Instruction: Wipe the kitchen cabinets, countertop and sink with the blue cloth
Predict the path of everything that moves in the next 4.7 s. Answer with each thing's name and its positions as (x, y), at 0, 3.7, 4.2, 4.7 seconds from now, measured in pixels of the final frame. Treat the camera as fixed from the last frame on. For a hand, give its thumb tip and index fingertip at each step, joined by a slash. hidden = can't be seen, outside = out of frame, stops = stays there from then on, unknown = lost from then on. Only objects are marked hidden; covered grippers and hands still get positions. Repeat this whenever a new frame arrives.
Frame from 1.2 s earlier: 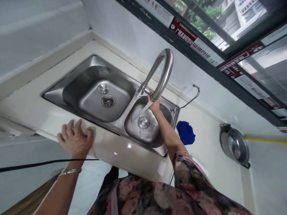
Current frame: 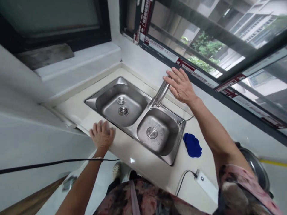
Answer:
blue cloth: (192, 145) (169, 100) (171, 102) (150, 92)
large steel gooseneck faucet: (163, 90) (165, 67) stops
left hand: (111, 128)/(106, 122) (112, 126)/(102, 116) (110, 127)/(99, 117) (111, 125)/(99, 119)
right hand: (167, 87)/(162, 77) (167, 103)/(169, 99) (170, 103)/(172, 103) (150, 91)/(150, 88)

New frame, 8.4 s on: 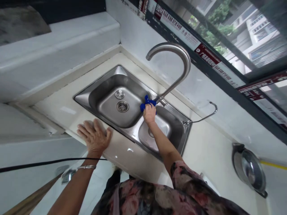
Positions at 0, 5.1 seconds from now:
blue cloth: (148, 103) (203, 140)
right hand: (145, 108)/(145, 104) (198, 142)/(204, 140)

